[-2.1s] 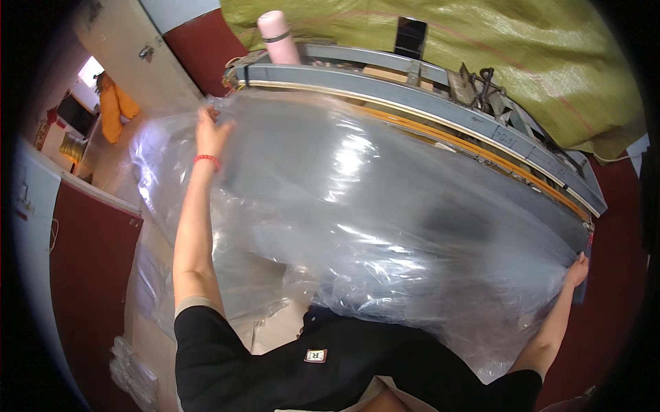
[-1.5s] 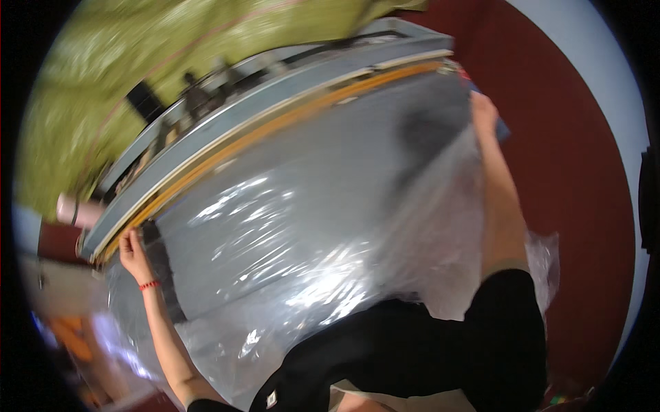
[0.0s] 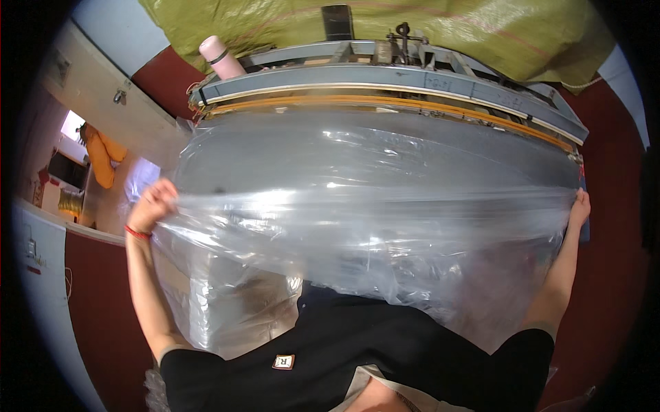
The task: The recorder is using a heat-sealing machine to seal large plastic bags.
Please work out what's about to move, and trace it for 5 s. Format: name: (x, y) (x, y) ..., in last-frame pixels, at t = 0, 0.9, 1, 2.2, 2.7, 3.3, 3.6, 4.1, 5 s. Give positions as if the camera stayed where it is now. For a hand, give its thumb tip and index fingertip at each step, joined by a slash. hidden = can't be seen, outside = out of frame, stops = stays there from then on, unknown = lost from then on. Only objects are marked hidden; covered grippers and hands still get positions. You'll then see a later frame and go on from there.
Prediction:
large clear plastic sheet: (361, 221) (362, 205) (361, 205) (411, 182) (399, 182) (332, 192) (359, 213) (373, 221) (378, 212)
left hand: (173, 208)/(171, 195) (298, 156)/(297, 135) (299, 152)/(297, 132) (249, 103)/(249, 109) (246, 106)/(245, 107) (209, 149)/(205, 151) (254, 207)/(248, 187) (282, 158)/(280, 147) (291, 130)/(281, 119)
right hand: (581, 189)/(579, 192) (588, 200)/(585, 204) (589, 201)/(585, 204) (560, 143)/(560, 147) (570, 148)/(571, 150) (397, 131)/(402, 135) (539, 174)/(541, 178) (561, 193)/(563, 199) (562, 196)/(564, 203)

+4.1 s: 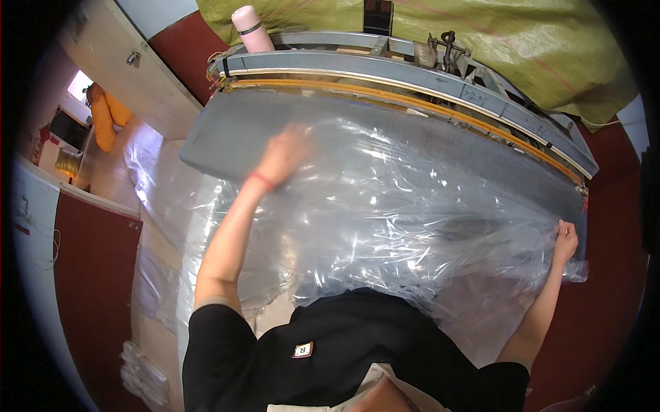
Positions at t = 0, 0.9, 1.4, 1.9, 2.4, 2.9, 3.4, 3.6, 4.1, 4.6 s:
large clear plastic sheet: (387, 221) (392, 213) (394, 213) (412, 191) (416, 191) (413, 217) (382, 241) (391, 223) (332, 187) (349, 185)
left hand: (303, 145)/(302, 132) (315, 117)/(306, 104) (318, 110)/(310, 106) (287, 80)/(287, 85) (274, 81)/(276, 85) (337, 104)/(344, 105) (370, 157)/(381, 144) (323, 236)/(330, 231) (164, 115)/(158, 116) (227, 116)/(216, 112)
right hand: (563, 221)/(565, 227) (564, 224)/(565, 230) (566, 223)/(566, 229) (557, 164)/(555, 168) (561, 164)/(559, 169) (579, 267)/(579, 270) (402, 137)/(396, 124) (475, 108)/(467, 105) (584, 214)/(583, 214) (581, 223)/(583, 228)

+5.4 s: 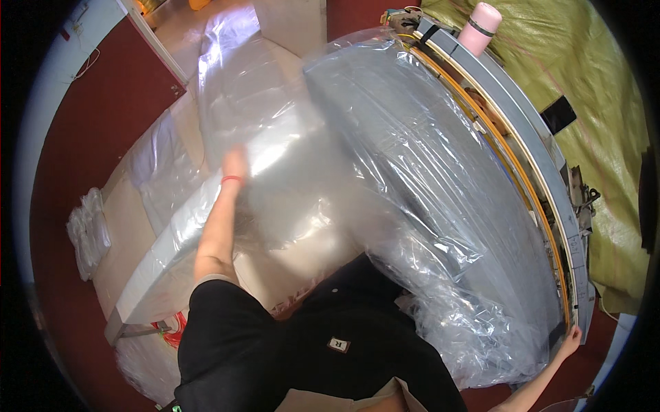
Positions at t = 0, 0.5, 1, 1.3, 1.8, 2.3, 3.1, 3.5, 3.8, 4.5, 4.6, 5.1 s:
large clear plastic sheet: (387, 201) (386, 194) (368, 209) (377, 265) (416, 221) (446, 234) (503, 315) (505, 325) (507, 325) (503, 324) stops
left hand: (240, 150)/(241, 149) (278, 138)/(281, 134) (205, 101)/(207, 99) (469, 212)/(487, 212) (248, 74)/(256, 68) (213, 227)/(221, 209) (539, 287)/(557, 260) (549, 292)/(548, 288) (554, 302)/(550, 301) (532, 280)/(527, 278) (526, 275)/(522, 273) (506, 256)/(504, 255)
right hand: (575, 327)/(575, 328) (578, 250)/(577, 252) (543, 212)/(544, 209) (364, 283)/(362, 252) (598, 238)/(608, 217) (571, 276)/(575, 267) (495, 364)/(502, 358) (531, 342)/(551, 330) (557, 313)/(555, 306) (555, 320)/(550, 320) (550, 332)/(546, 335) (547, 354)/(546, 360)

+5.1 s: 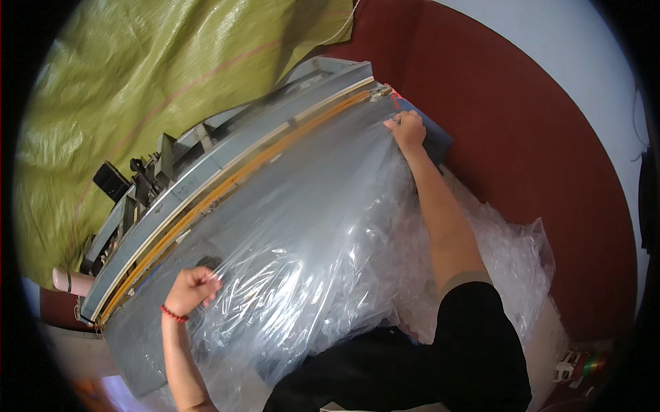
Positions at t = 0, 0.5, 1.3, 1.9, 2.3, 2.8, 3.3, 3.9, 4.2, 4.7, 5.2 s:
large clear plastic sheet: (315, 252) (229, 336) (224, 324) (244, 324) (251, 304) (246, 277) (240, 290) (216, 339) (246, 328) (250, 325) (246, 293)
left hand: (216, 287)/(216, 288) (119, 383)/(118, 383) (143, 337)/(128, 326) (146, 312)/(137, 308) (119, 304)/(123, 304) (112, 301)/(116, 306) (111, 307)/(113, 306) (134, 355)/(128, 357) (186, 361)/(161, 349) (148, 328)/(137, 323) (118, 311)/(120, 311)
right hand: (389, 121)/(399, 120) (392, 114)/(399, 113) (400, 110)/(406, 110) (469, 108)/(463, 104) (426, 96)/(420, 98) (352, 97)/(355, 100) (363, 93)/(368, 93) (227, 222)/(233, 219) (362, 142)/(370, 143) (388, 133)/(397, 137) (352, 111)/(353, 113)

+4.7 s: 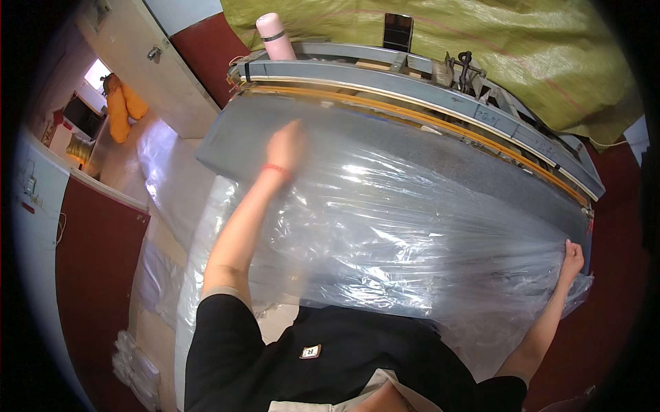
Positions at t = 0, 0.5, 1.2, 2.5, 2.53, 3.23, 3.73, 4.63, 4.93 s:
large clear plastic sheet: (387, 232) (415, 213) (422, 211) (384, 205) (379, 205) (372, 237) (363, 233) (387, 226) (437, 234)
left hand: (305, 137)/(302, 125) (286, 100)/(286, 103) (284, 90)/(283, 93) (171, 176)/(175, 169) (183, 161)/(189, 152) (366, 137)/(362, 134) (331, 213)/(333, 211) (230, 93)/(224, 98) (234, 115)/(228, 108)
right hand: (570, 240)/(570, 248) (569, 202)/(567, 203) (574, 193)/(576, 196) (479, 116)/(476, 109) (477, 115)/(474, 109) (396, 145)/(388, 119) (456, 134)/(448, 133) (595, 263)/(595, 269) (588, 254)/(589, 260)

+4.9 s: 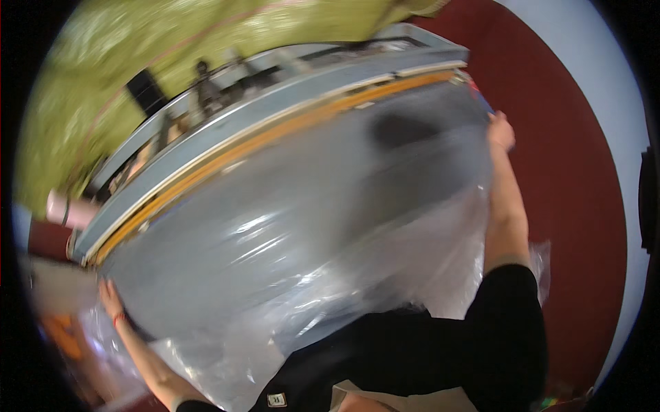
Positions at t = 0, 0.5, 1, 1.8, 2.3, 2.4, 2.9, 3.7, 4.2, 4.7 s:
large clear plastic sheet: (325, 247) (364, 234) (375, 227) (297, 288) (267, 277) (277, 275) (284, 269) (315, 235) (310, 214) (293, 231)
left hand: (111, 280)/(104, 277) (267, 209)/(274, 197) (485, 258)/(482, 246) (166, 366)/(168, 359) (128, 308)/(121, 291) (173, 303)/(159, 284) (169, 269)/(155, 253) (117, 250)/(120, 252) (111, 242)/(114, 245) (113, 243)/(115, 243)
right hand: (493, 114)/(499, 117) (491, 112)/(495, 119) (487, 110)/(491, 116) (491, 107)/(495, 111) (494, 108)/(497, 112) (492, 106)/(495, 110) (506, 110)/(503, 113) (478, 86)/(477, 93) (450, 71)/(453, 76) (453, 69)/(451, 75)

